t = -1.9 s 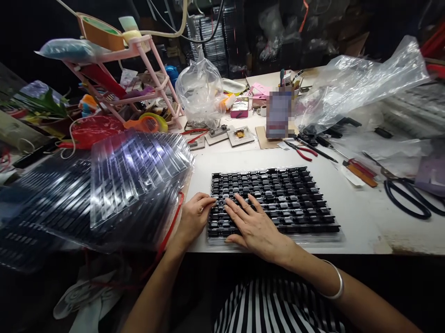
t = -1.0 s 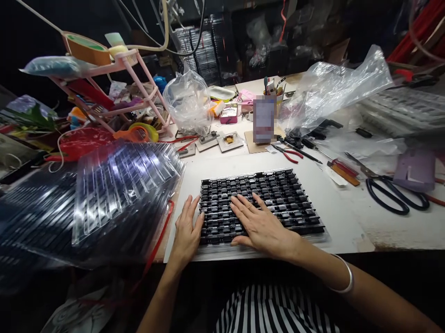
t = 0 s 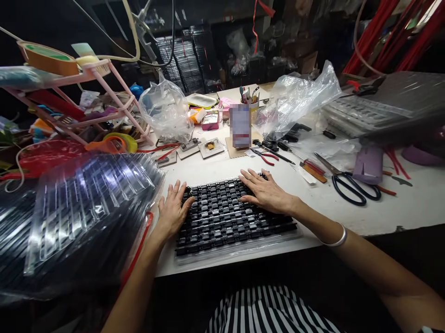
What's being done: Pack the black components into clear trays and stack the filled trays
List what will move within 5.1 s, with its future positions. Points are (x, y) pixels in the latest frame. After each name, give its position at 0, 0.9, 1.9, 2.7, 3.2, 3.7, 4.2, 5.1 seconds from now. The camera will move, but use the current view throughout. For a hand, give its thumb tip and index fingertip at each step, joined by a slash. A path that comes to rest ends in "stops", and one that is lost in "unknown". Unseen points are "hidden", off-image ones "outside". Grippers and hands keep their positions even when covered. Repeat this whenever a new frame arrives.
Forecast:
clear ribbed plastic lid: (96, 203) (96, 203) (102, 166) (240, 210) (239, 210) (233, 213) stops
left hand: (192, 197)/(186, 185) (167, 217)/(160, 203) (131, 209)/(130, 193) (178, 225)/(180, 214) (177, 221)/(179, 207) (184, 207)/(185, 196) (209, 204)/(198, 188) (227, 201)/(219, 185)
right hand: (239, 199)/(238, 178) (283, 212)/(283, 188) (291, 206)/(286, 188) (286, 198)/(287, 185) (279, 192)/(278, 182) (273, 180)/(270, 169) (259, 181)/(250, 173) (253, 180)/(250, 172)

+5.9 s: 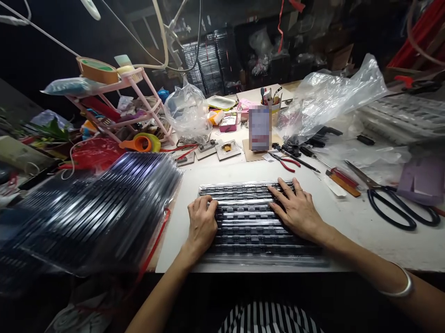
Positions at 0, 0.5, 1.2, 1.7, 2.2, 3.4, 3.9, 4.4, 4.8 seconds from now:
clear tray of black components: (252, 224) (253, 222) (256, 221) (251, 221) (248, 223) (341, 286) outside outside outside
clear ribbed plastic lid: (252, 220) (253, 219) (256, 217) (251, 217) (248, 219) (342, 282) outside outside outside
left hand: (209, 211)/(220, 205) (212, 207)/(221, 209) (243, 215)/(234, 192) (252, 221)/(244, 197) (237, 218)/(232, 196) unknown
right hand: (272, 202)/(269, 186) (272, 203)/(268, 186) (262, 204)/(257, 186) (275, 201)/(274, 189) (264, 222)/(260, 199) outside outside outside outside

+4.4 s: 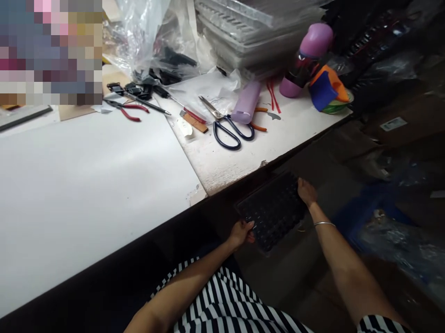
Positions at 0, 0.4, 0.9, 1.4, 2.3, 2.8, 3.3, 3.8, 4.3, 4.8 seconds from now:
clear tray of black components: hidden hidden hidden hidden hidden hidden (12, 253) (32, 240) outside (12, 234)
clear ribbed plastic lid: hidden hidden hidden hidden hidden hidden (15, 243) (34, 230) outside hidden

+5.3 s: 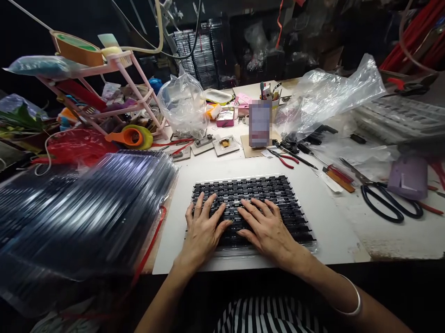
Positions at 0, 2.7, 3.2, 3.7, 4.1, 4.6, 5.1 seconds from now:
clear tray of black components: (247, 216) (271, 246) (257, 223) (255, 218) (254, 220) (247, 222) (237, 222)
left hand: (226, 220)/(225, 205) (170, 234)/(182, 221) (180, 225)/(180, 216) (185, 226)/(183, 217) (188, 226)/(183, 216) (191, 227)/(189, 211) (192, 228)/(194, 215)
right hand: (240, 229)/(238, 211) (362, 216)/(328, 201) (314, 206)/(289, 203) (309, 205)/(296, 200) (307, 209)/(306, 206) (309, 220)/(309, 210) (305, 209)/(297, 213)

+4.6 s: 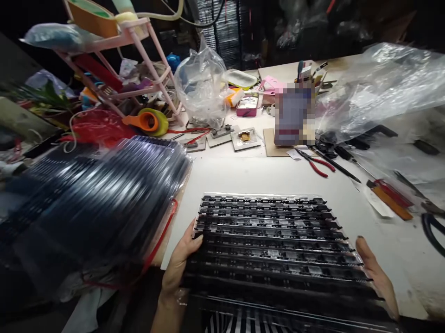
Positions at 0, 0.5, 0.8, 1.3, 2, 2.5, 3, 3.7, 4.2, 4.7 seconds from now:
clear tray of black components: (273, 252) (269, 251) (265, 252) (263, 246) (267, 237) (272, 240) (269, 242) (264, 234) (265, 233) (264, 229)
left hand: (202, 233)/(200, 210) (203, 234)/(205, 215) (203, 231)/(203, 217) (204, 228)/(203, 214) (201, 234)/(197, 214) (201, 238)/(202, 214) (200, 241)/(203, 217) (203, 237)/(200, 216) (206, 232)/(204, 215) (196, 225)/(190, 212)
right hand: (344, 247)/(344, 234) (351, 243)/(335, 243) (344, 241)/(335, 244) (345, 233)/(323, 224) (350, 236)/(332, 228) (346, 254)/(357, 239) unknown

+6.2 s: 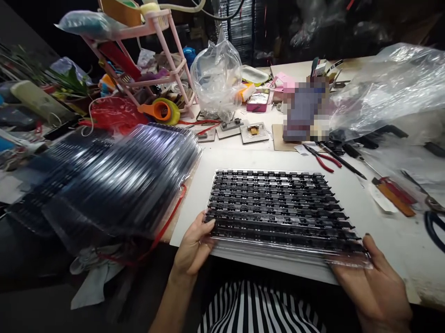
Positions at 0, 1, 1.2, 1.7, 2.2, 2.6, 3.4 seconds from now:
clear tray of black components: (277, 209) (270, 205) (273, 206) (268, 205) (265, 202) (268, 201) (273, 205)
left hand: (215, 220)/(215, 200) (195, 214)/(202, 200) (198, 217)/(206, 205) (198, 220)/(205, 212) (197, 219)/(204, 206) (200, 219)/(209, 214) (203, 218)/(211, 217)
right hand: (361, 234)/(349, 219) (354, 232)/(344, 215) (359, 235)/(344, 218) (355, 237)/(345, 220) (367, 237)/(351, 227) (366, 241)/(346, 224) (360, 240)/(345, 234)

